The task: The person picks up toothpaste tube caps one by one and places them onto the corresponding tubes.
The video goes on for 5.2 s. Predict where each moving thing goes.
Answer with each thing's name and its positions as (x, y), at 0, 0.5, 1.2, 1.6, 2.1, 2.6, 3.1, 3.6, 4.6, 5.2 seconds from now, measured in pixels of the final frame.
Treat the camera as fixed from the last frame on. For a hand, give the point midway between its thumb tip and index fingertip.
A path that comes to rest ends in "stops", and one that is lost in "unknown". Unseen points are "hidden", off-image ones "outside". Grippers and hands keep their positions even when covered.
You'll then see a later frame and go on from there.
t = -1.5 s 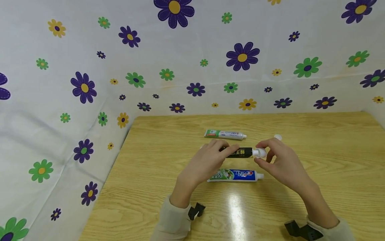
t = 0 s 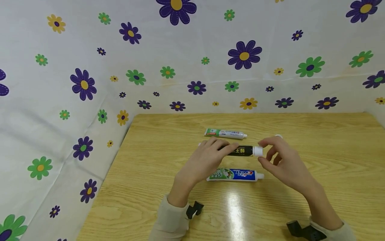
right hand: (249, 151) (251, 153) (249, 151) (248, 149) (251, 146) (253, 151) (251, 154) (250, 153) (252, 148) (254, 145)

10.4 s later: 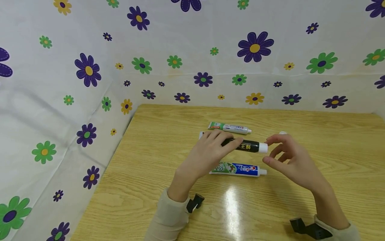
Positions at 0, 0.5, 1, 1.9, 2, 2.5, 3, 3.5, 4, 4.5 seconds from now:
black toothpaste tube: (232, 143) (232, 143) (233, 144) (234, 144) (234, 144) (232, 148) (232, 153) (233, 152) (234, 153) (237, 147)
left hand: (227, 143) (229, 143) (230, 144) (227, 144) (227, 144) (227, 146) (226, 152) (227, 152) (227, 153) (227, 146)

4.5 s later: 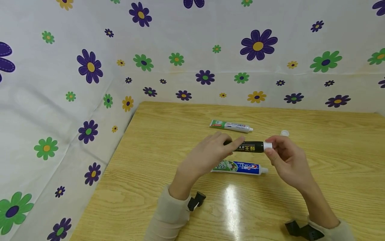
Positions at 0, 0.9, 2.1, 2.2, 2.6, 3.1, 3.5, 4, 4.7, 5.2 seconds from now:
black toothpaste tube: (238, 146) (244, 140) (235, 146) stops
white toothpaste cap: (268, 146) (275, 140) (262, 148) stops
left hand: (229, 144) (221, 138) (213, 143) (213, 143) (214, 142) (212, 145) (213, 143) (215, 141) (221, 126) (226, 128)
right hand: (255, 145) (263, 137) (253, 145) (253, 145) (254, 146) (253, 146) (253, 146) (257, 144) (275, 132) (271, 136)

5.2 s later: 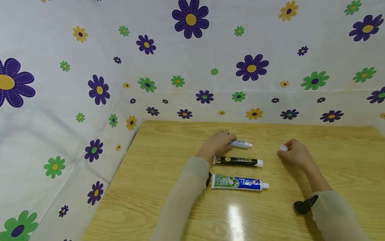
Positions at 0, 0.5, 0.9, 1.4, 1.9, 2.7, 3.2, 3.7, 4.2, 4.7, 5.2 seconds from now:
white and green toothpaste tube: (232, 143) (232, 139) (229, 135) (227, 138) (225, 147) (229, 150) (230, 152) (230, 152) (232, 152) (231, 151) (228, 151)
white toothpaste cap: (283, 149) (282, 145) (276, 141) (271, 142) (263, 149) (258, 151) (255, 154) (255, 153) (258, 153) (258, 153) (254, 154)
left hand: (226, 142) (225, 139) (221, 135) (220, 138) (219, 145) (223, 150) stops
right hand: (270, 149) (268, 144) (263, 141) (258, 142) (250, 147) (246, 150) (244, 152) stops

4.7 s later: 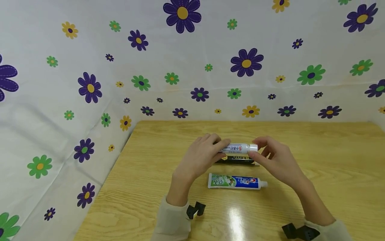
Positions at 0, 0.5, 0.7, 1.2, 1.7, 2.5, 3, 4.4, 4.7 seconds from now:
right hand: (241, 147) (240, 150) (240, 150) (240, 153) (239, 157) (242, 143) (240, 148) (243, 146) (243, 146)

